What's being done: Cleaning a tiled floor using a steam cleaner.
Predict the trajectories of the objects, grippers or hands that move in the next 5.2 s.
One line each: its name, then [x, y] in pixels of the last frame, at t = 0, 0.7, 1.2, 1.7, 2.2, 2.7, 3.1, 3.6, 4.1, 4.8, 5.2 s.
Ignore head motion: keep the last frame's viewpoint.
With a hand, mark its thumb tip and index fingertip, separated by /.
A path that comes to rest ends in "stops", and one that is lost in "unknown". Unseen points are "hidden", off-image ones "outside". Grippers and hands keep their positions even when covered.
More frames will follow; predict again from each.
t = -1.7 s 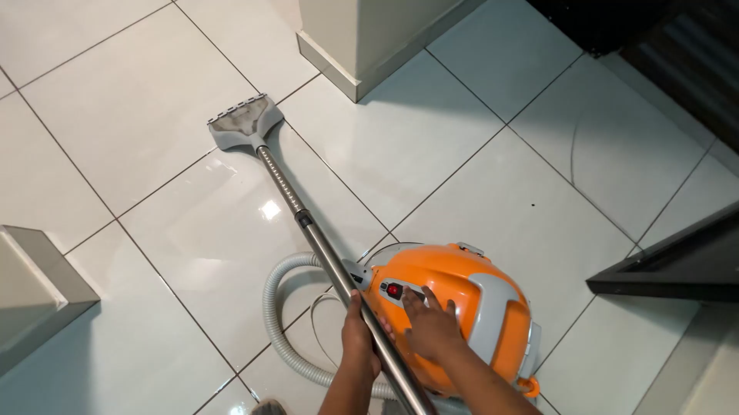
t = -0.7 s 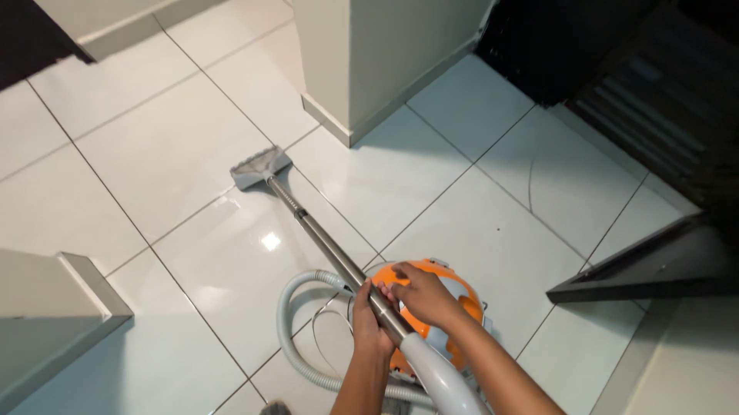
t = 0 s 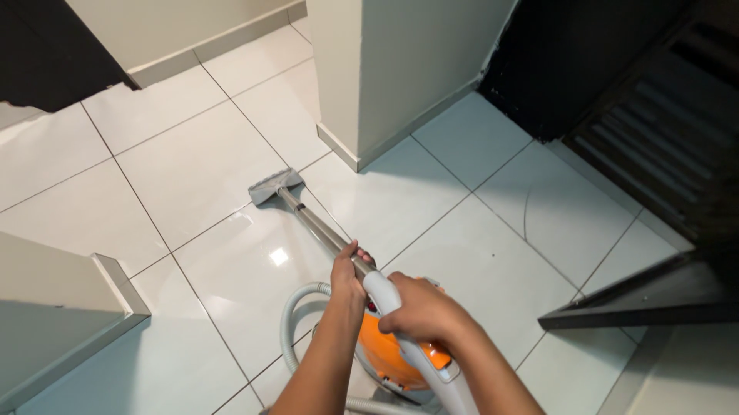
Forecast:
steam cleaner wand with floor head: [337, 244] [301, 208] [225, 174] [161, 122] [175, 84] [202, 50] [210, 12] [234, 2] outside [293, 0] [298, 10]
left hand: [356, 240]/[355, 247] [323, 198]/[321, 206] [256, 169]/[256, 175] [202, 126]/[207, 133] [219, 95]/[221, 100] [237, 64]/[238, 68] [244, 33]/[245, 38] [262, 29]/[262, 32] [290, 21]/[290, 27] [303, 16]/[309, 30] [304, 24]/[309, 34]
right hand: [385, 328]/[390, 294] [365, 289]/[375, 261] [254, 233]/[281, 222] [156, 173]/[198, 164] [168, 119]/[209, 118] [192, 70]/[223, 75] [191, 21]/[216, 33] [197, 1]/[222, 16] outside/[260, 10] outside/[293, 14] [275, 0]/[300, 23]

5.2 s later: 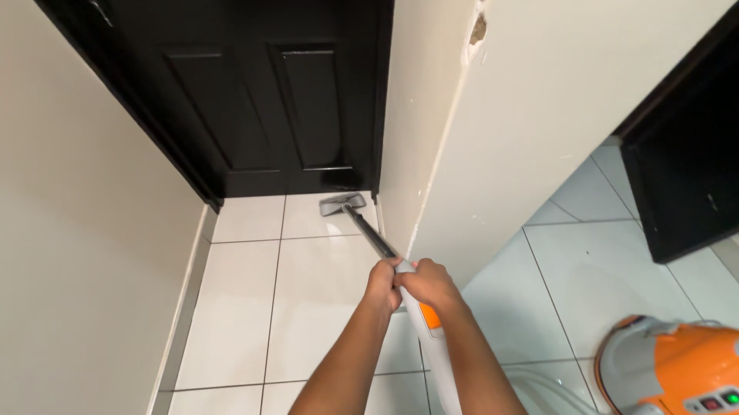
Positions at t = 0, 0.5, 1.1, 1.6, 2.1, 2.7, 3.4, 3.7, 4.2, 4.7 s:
steam cleaner wand with floor head: [387, 254] [381, 255] [383, 297] [370, 333] [345, 376] outside outside outside outside outside
left hand: [398, 257]/[405, 260] [386, 252]/[396, 258] [349, 272]/[337, 250] [274, 408]/[257, 354] outside/[212, 389] outside outside outside outside outside
right hand: [396, 280]/[420, 267] [398, 289]/[398, 304] [404, 355]/[429, 316] [379, 405]/[404, 376] outside/[387, 411] outside outside outside outside outside

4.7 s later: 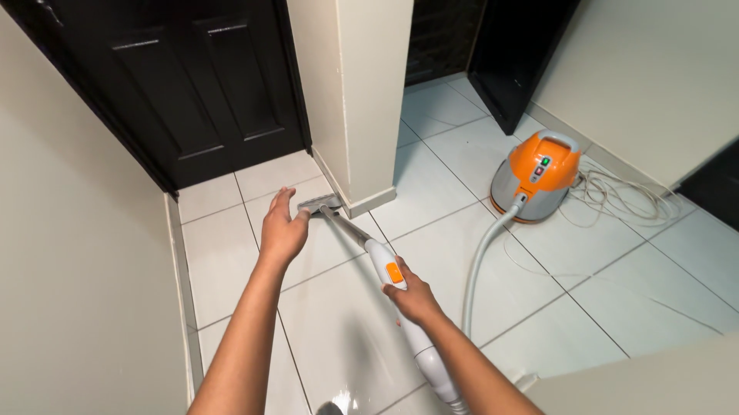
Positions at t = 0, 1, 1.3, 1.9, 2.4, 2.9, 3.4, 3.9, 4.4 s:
steam cleaner wand with floor head: [367, 242] [314, 166] [309, 154] [313, 169] [318, 164] [316, 156] [319, 151] stops
left hand: [304, 210]/[291, 187] [259, 142]/[250, 125] [262, 139]/[253, 123] [265, 128]/[256, 114] [264, 131]/[254, 117] [262, 131]/[255, 117] [271, 126]/[264, 112] [269, 130]/[260, 115] [264, 136]/[254, 123]
right hand: [384, 288]/[402, 256] [327, 192]/[341, 174] [318, 179]/[334, 162] [324, 209]/[341, 197] [339, 208]/[351, 187] [338, 198]/[349, 179] [343, 191]/[353, 171] [347, 183]/[356, 165] [336, 179]/[346, 177]

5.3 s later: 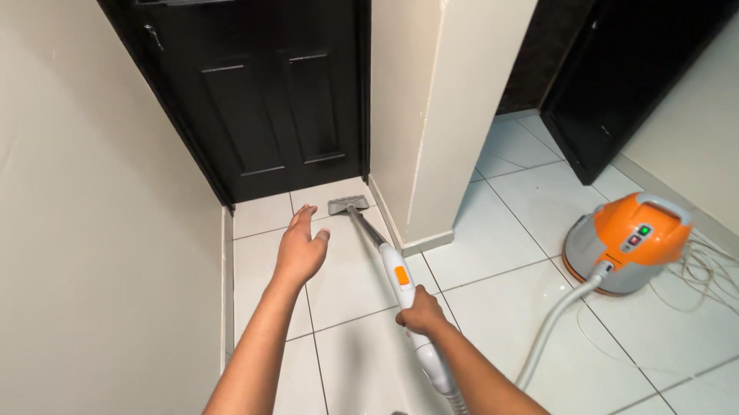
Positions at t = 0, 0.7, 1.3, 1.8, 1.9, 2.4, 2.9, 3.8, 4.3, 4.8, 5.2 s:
steam cleaner wand with floor head: [383, 246] [413, 314] [452, 381] outside outside [424, 341] [419, 317] [366, 250] [357, 215] [358, 207] [348, 212]
left hand: [324, 231]/[312, 206] [324, 319]/[311, 284] [365, 369]/[342, 322] outside/[363, 373] outside/[355, 369] [320, 354]/[300, 309] [331, 279]/[317, 243] [281, 253]/[271, 223] [285, 206]/[275, 181] [289, 209]/[279, 187] [271, 232]/[260, 211]
right hand: [401, 321]/[414, 299] [448, 413]/[461, 376] outside outside outside outside/[474, 411] outside/[468, 383] [388, 325]/[399, 301] [378, 277]/[390, 259] [382, 266]/[393, 251] [367, 277]/[378, 257]

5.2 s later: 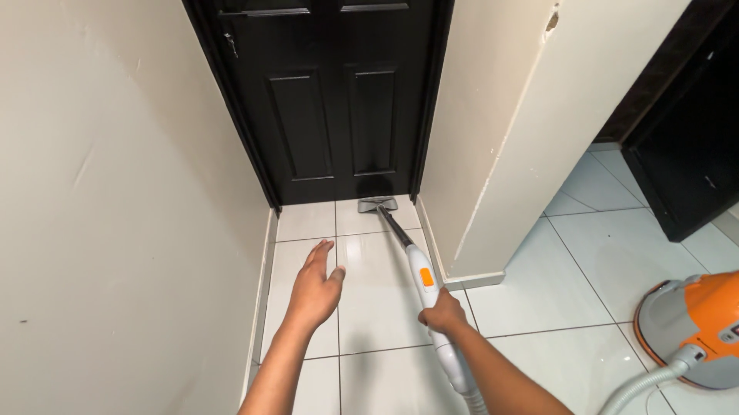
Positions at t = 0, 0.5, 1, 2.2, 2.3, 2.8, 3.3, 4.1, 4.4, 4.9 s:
steam cleaner wand with floor head: [410, 246] [418, 281] [427, 372] outside outside outside outside outside [380, 354] [369, 289]
left hand: [339, 268]/[328, 242] [339, 288]/[330, 257] [326, 372]/[318, 321] outside outside outside outside outside outside/[190, 361] [237, 328]/[227, 287]
right hand: [424, 321]/[437, 299] [434, 371]/[448, 347] outside outside outside outside outside outside outside [383, 377]/[404, 349]

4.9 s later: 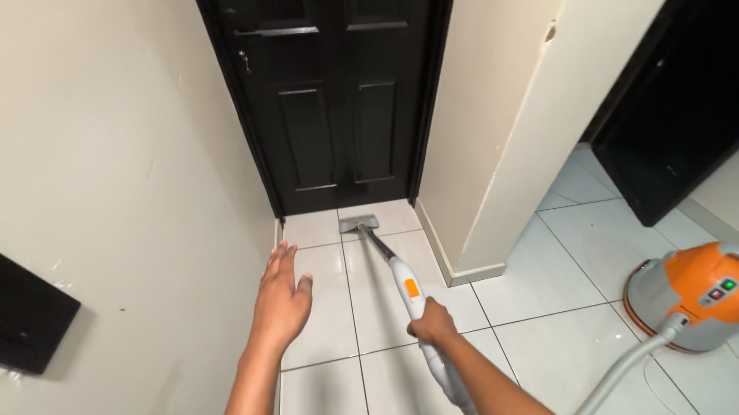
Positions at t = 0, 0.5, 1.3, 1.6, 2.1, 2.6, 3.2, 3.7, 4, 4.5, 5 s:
steam cleaner wand with floor head: [393, 259] [386, 235] [372, 228] [379, 252] [395, 338] outside outside outside outside outside [382, 378]
left hand: [306, 277]/[291, 247] [306, 261]/[292, 235] [307, 281]/[294, 252] [309, 304]/[295, 270] outside/[287, 372] outside outside outside outside outside outside/[281, 357]
right hand: [412, 331]/[426, 308] [408, 300]/[420, 282] [384, 292]/[397, 275] [394, 322]/[405, 301] outside/[436, 403] outside outside outside outside outside outside

